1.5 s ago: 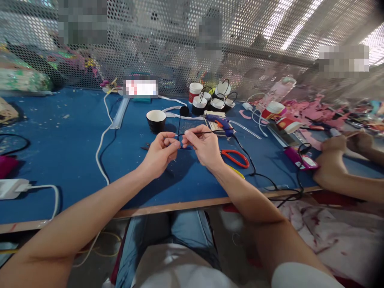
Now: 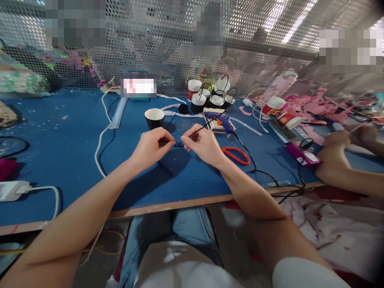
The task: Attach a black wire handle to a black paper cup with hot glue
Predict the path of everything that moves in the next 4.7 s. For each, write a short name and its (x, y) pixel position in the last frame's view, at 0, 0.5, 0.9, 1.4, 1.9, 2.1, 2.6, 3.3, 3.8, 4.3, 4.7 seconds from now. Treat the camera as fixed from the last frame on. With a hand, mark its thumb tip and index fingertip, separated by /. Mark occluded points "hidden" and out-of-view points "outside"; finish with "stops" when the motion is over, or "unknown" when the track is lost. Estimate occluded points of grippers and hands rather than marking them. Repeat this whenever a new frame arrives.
thin black wire: (191, 135) (189, 135) (189, 134) (186, 138) (192, 131) (188, 134) (187, 137) (184, 145) (187, 134) (180, 142) (179, 144)
left hand: (174, 143)/(173, 144) (182, 144)/(178, 146) (176, 143)/(175, 144) (179, 143)/(176, 144) (177, 146)/(178, 147) (180, 145)/(179, 147) (174, 143)/(174, 144) (181, 147)/(179, 148) (184, 143)/(179, 149) (180, 143)/(176, 145) (177, 141)/(181, 141)
right hand: (180, 138)/(186, 139) (186, 130)/(192, 132) (183, 132)/(190, 134) (184, 133)/(191, 135) (186, 129)/(191, 132) (188, 127)/(193, 131) (181, 137)/(187, 138) (185, 138)/(191, 137) (188, 130)/(190, 135) (185, 133)/(189, 140) (184, 138)/(185, 143)

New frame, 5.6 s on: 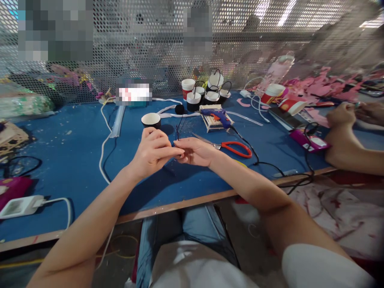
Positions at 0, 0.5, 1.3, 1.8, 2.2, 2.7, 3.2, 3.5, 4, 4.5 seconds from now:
thin black wire: (173, 145) (165, 137) (151, 153) (151, 154) (152, 154) (151, 152) (153, 120) (153, 121) (158, 134) (158, 134)
scissors with red and yellow handles: (223, 148) (223, 148) (223, 148) (223, 148) (221, 150) (215, 149) (198, 161) (184, 166) (179, 155) (179, 155)
left hand: (177, 152)/(183, 152) (165, 137)/(168, 134) (160, 131)/(159, 129) (162, 131)/(159, 129) (165, 133)/(162, 131) (163, 131)/(161, 128) (156, 113)/(157, 109) (157, 112)/(158, 109) (166, 123)/(165, 120) (165, 124)/(164, 121)
right hand: (173, 143)/(178, 147) (175, 137)/(174, 154) (172, 143)/(178, 155) (169, 150)/(171, 158) (224, 155)/(222, 146) (214, 156)/(218, 140) (201, 147)/(183, 158) (184, 153)/(173, 162) (179, 146)/(170, 156) (177, 147)/(169, 152)

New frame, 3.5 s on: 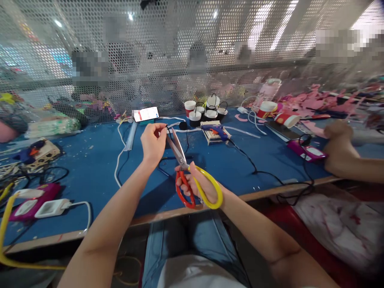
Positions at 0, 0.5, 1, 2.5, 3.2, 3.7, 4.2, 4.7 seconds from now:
thin black wire: (162, 136) (166, 147) (165, 146) (170, 164) (175, 161) (175, 161) (175, 159) (171, 156)
scissors with red and yellow handles: (186, 169) (182, 161) (182, 160) (211, 157) stops
left hand: (165, 129)/(166, 126) (172, 137)/(171, 135) (171, 138)/(170, 135) (182, 151)/(180, 149) (183, 152)/(181, 151) (183, 152)/(181, 151) (182, 151)/(181, 151) (178, 150)/(178, 148)
right hand: (186, 160)/(178, 169) (182, 155)/(176, 164) (181, 156)/(174, 161) (203, 155)/(205, 152) (182, 151)/(183, 153) (183, 152)/(185, 154) (182, 152)/(183, 154) (218, 128)/(216, 126)

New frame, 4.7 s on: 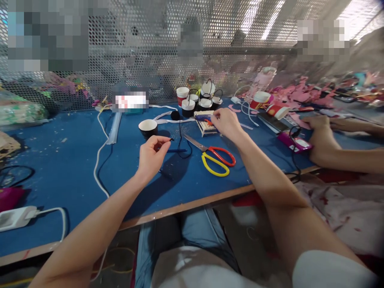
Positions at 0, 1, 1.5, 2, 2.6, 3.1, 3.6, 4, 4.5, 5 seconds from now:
thin black wire: (162, 150) (164, 148) (149, 149) (147, 149) (149, 151) (163, 151) (166, 152) stops
left hand: (171, 143)/(170, 141) (172, 145)/(173, 144) (166, 141)/(170, 141) (167, 142)/(171, 143) (168, 144)/(170, 147) (173, 148)/(174, 146) (177, 150)/(176, 150) (175, 150)/(176, 151) (176, 150)/(176, 149) (178, 151)/(176, 150)
right hand: (213, 118)/(211, 117) (180, 136)/(175, 142) (184, 137)/(173, 140) (183, 138)/(171, 141) (177, 148)/(170, 144) (179, 142)/(176, 141) (181, 140)/(177, 145) (178, 145)/(183, 150) (181, 140)/(185, 147) (184, 138)/(181, 144)

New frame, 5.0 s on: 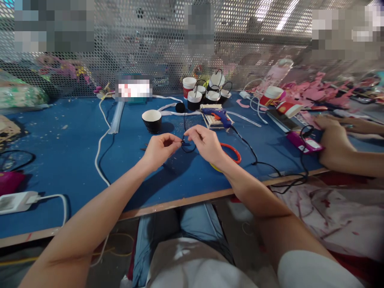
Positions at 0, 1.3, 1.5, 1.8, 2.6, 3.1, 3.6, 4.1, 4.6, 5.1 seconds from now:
thin black wire: (170, 146) (169, 146) (169, 146) (169, 146) (163, 149) stops
blue hot glue gun: (219, 114) (219, 114) (219, 114) (219, 114) (217, 113) (221, 103) (205, 124) stops
left hand: (183, 144)/(181, 144) (181, 143)/(180, 143) (179, 143)/(181, 145) (180, 144)/(180, 145) (177, 137)/(174, 136) (175, 135)/(172, 135) (172, 133)/(169, 133) stops
right hand: (190, 131)/(186, 138) (184, 133)/(187, 142) (185, 132)/(191, 142) (183, 136)/(190, 143) (217, 122)/(224, 115) (220, 118)/(220, 113) (199, 135)/(197, 137) (197, 137)/(200, 143) stops

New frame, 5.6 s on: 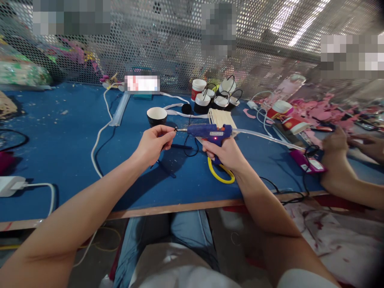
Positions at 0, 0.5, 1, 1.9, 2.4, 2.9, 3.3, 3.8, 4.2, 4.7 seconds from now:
thin black wire: (163, 147) (163, 147) (163, 147) (163, 148) (166, 151) (168, 151) (172, 152) stops
blue hot glue gun: (212, 133) (213, 133) (215, 133) (229, 119) (225, 115) (221, 114) (228, 122) stops
left hand: (177, 133)/(174, 133) (176, 133)/(173, 132) (177, 133)/(173, 133) (177, 135)/(174, 134) (183, 140)/(180, 138) (185, 142)/(181, 140) (187, 144)/(184, 143) (183, 146)/(186, 148) stops
right hand: (203, 142)/(205, 151) (204, 142)/(205, 149) (205, 141)/(206, 148) (219, 129)/(221, 131) (224, 117)/(228, 126) (216, 115)/(214, 121) (192, 135)/(187, 139) (191, 144)/(191, 147) stops

